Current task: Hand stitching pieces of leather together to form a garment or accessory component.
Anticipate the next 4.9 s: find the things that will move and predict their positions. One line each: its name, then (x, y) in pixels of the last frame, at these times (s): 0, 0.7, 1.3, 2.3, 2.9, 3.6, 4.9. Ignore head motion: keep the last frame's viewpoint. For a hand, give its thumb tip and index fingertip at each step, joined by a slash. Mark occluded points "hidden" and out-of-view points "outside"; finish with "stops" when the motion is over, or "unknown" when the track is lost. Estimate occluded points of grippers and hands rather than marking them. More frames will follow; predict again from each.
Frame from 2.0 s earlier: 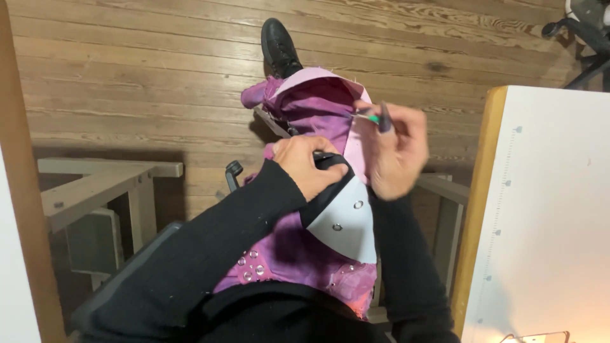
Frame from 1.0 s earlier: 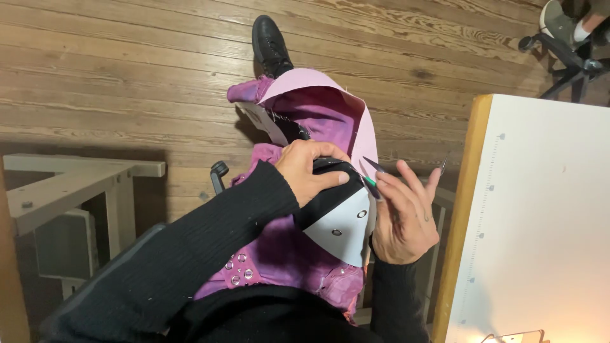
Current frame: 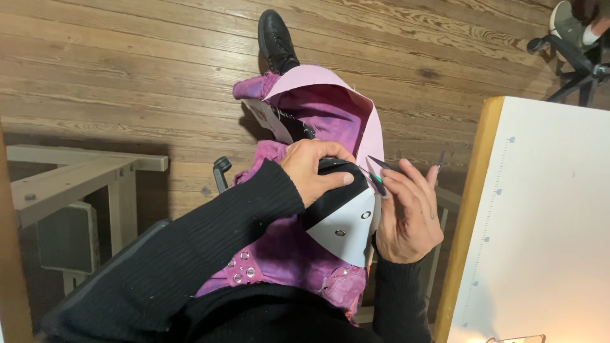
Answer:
pink, white and black leather piece with eyelets: (355, 192) (340, 185) (344, 194) (344, 192) (350, 203) outside outside
green-handled seam ripper: (376, 177) (355, 153) (362, 184) (354, 179) (454, 210) outside outside
left hand: (351, 182)/(353, 167) (333, 173)/(328, 162) (331, 186)/(329, 173) (333, 180)/(330, 168) (344, 197)/(343, 179) outside outside
right hand: (383, 181)/(383, 179) (361, 158)/(362, 157) (371, 186)/(369, 185) (363, 181)/(361, 182) (464, 220)/(464, 212) outside outside

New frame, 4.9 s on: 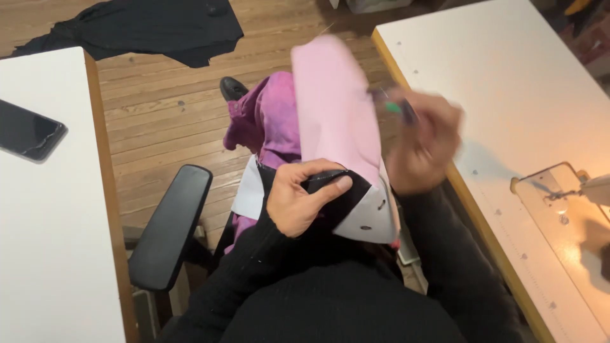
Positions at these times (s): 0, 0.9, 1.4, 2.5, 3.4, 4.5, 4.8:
pink, white and black leather piece with eyelets: (355, 171) (369, 182) (369, 185) (369, 185) (373, 187) (378, 203) (375, 200)
green-handled seam ripper: (393, 108) (411, 207) (410, 210) (407, 209) (416, 207) (352, 150) (404, 134)
left hand: (354, 185)/(352, 179) (379, 208)/(380, 202) (380, 211)/(380, 206) (375, 216)/(381, 207) (376, 220)/(380, 205) (368, 220)/(376, 207) (355, 188)/(364, 178)
right hand: (406, 106)/(399, 101) (427, 206)/(424, 197) (425, 205)/(422, 200) (413, 208)/(419, 207) (426, 206)/(431, 208) (362, 138)/(349, 127) (421, 138)/(418, 124)

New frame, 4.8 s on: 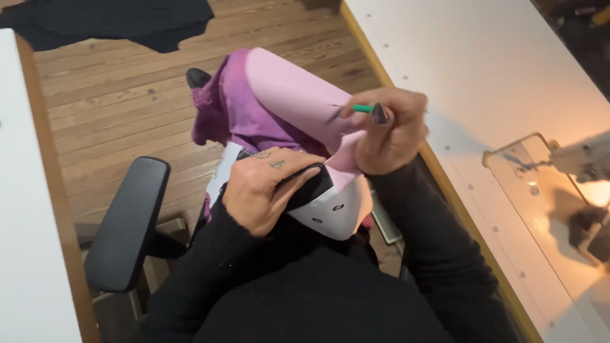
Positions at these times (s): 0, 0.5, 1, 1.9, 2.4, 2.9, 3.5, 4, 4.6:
pink, white and black leather piece with eyelets: (335, 183) (338, 187) (344, 172) (354, 180) (349, 168) (352, 186) (351, 193) stops
green-handled seam ripper: (361, 109) (351, 109) (420, 175) (380, 193) (367, 192) (362, 134) (357, 98) (382, 204) (376, 193)
left hand: (315, 172)/(325, 161) (329, 187)/(320, 179) (346, 199)/(345, 187) (359, 204)/(358, 185) (364, 211)/(364, 190) (349, 199)/(356, 187) (338, 191)/(342, 182) (344, 193)/(350, 179) (347, 196)/(353, 181)
right hand: (377, 112)/(376, 97) (368, 112)/(362, 131) (442, 172)/(428, 187) (385, 196)/(394, 189) (375, 192)/(378, 193) (378, 130)/(374, 124) (374, 97)/(375, 96) (390, 204)/(397, 210) (387, 199)/(393, 205)

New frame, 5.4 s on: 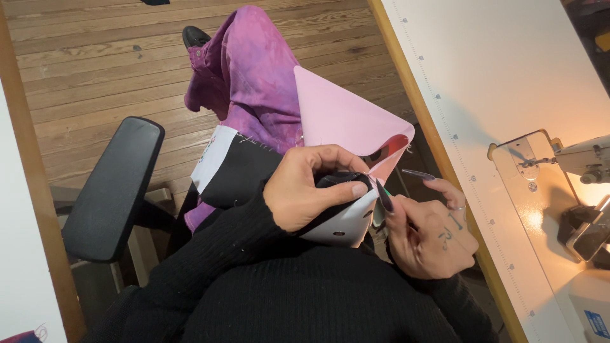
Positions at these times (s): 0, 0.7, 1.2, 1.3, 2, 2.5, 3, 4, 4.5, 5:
pink, white and black leather piece with eyelets: (366, 189) (372, 193) (364, 177) (361, 173) (352, 168) (344, 159) (343, 65) (333, 159) (330, 159) (336, 159)
green-handled seam ripper: (385, 193) (400, 142) (420, 98) (411, 95) (388, 97) (404, 84) (380, 83) (342, 81) (339, 71) (366, 170)
left hand: (359, 193)/(364, 178) (371, 202)/(371, 183) (355, 185)/(354, 160) (352, 183)/(353, 159) (346, 151)/(343, 152) (351, 183)/(354, 107) outside (323, 159)/(327, 145) (328, 164)/(331, 159) (346, 171)/(351, 156)
right hand: (389, 196)/(394, 201) (427, 152)/(409, 146) (452, 92)/(433, 99) (444, 90)/(428, 99) (419, 91)/(422, 104) (431, 76)/(437, 92) outside (355, 74)/(358, 72) (354, 66)/(356, 70) (379, 172)/(380, 175)

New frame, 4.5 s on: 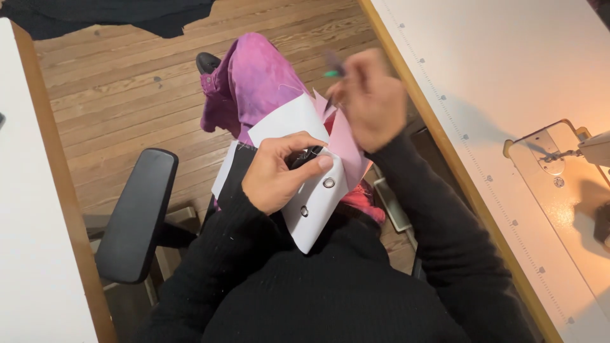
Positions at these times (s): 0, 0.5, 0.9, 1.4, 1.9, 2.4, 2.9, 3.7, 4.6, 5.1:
pink, white and black leather piece with eyelets: (330, 160) (334, 159) (334, 164) (336, 163) (335, 163) (338, 170) (342, 173) (335, 157) (330, 162) (336, 170)
green-handled seam ripper: (331, 73) (367, 168) (365, 170) (363, 169) (362, 170) (422, 149) (371, 116) (373, 167) (362, 167) (409, 140)
left hand: (328, 164)/(330, 159) (345, 171)/(349, 155) (345, 173)/(350, 158) (345, 174)/(349, 161) (347, 175)/(351, 159) (350, 186)/(353, 170) (348, 180)/(351, 170) (346, 167)/(347, 152) (348, 169)/(337, 159) (352, 180)/(341, 170)
right hand: (345, 67)/(347, 70) (380, 169)/(382, 172) (381, 172)/(386, 173) (378, 172)/(384, 175) (373, 171)/(380, 174) (447, 148)/(429, 145) (395, 108)/(390, 114) (386, 168)/(388, 172) (365, 171)/(377, 174) (433, 137)/(421, 144)

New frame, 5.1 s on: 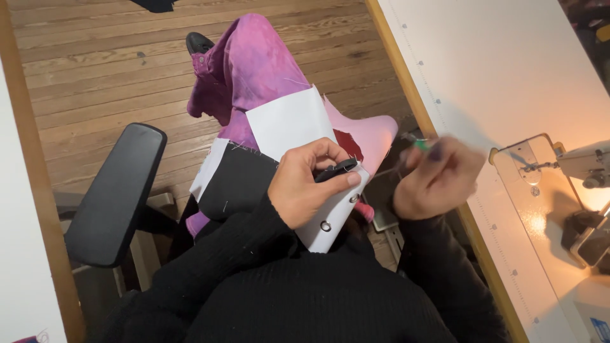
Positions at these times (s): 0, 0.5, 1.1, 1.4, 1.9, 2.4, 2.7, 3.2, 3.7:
pink, white and black leather piece with eyelets: (343, 170) (355, 172) (356, 174) (349, 174) stops
green-handled seam ripper: (421, 146) (389, 133) (387, 129) (427, 157) (389, 180) (388, 181) (383, 188) (388, 187) (381, 186)
left hand: (358, 182)/(348, 171) (361, 175)/(351, 174) (356, 171)/(364, 161) (350, 168)/(356, 161) (355, 171)/(358, 164) (355, 171)/(358, 165) (355, 170)/(359, 165) (354, 165)/(358, 160) (358, 170)/(360, 164)
right hand: (447, 145)/(432, 151) (405, 135)/(396, 136) (408, 131)/(405, 135) (445, 176)/(427, 159) (399, 184)/(405, 184) (396, 184)/(404, 185) (378, 189)/(395, 195) (387, 195)/(403, 192) (379, 192)/(394, 193)

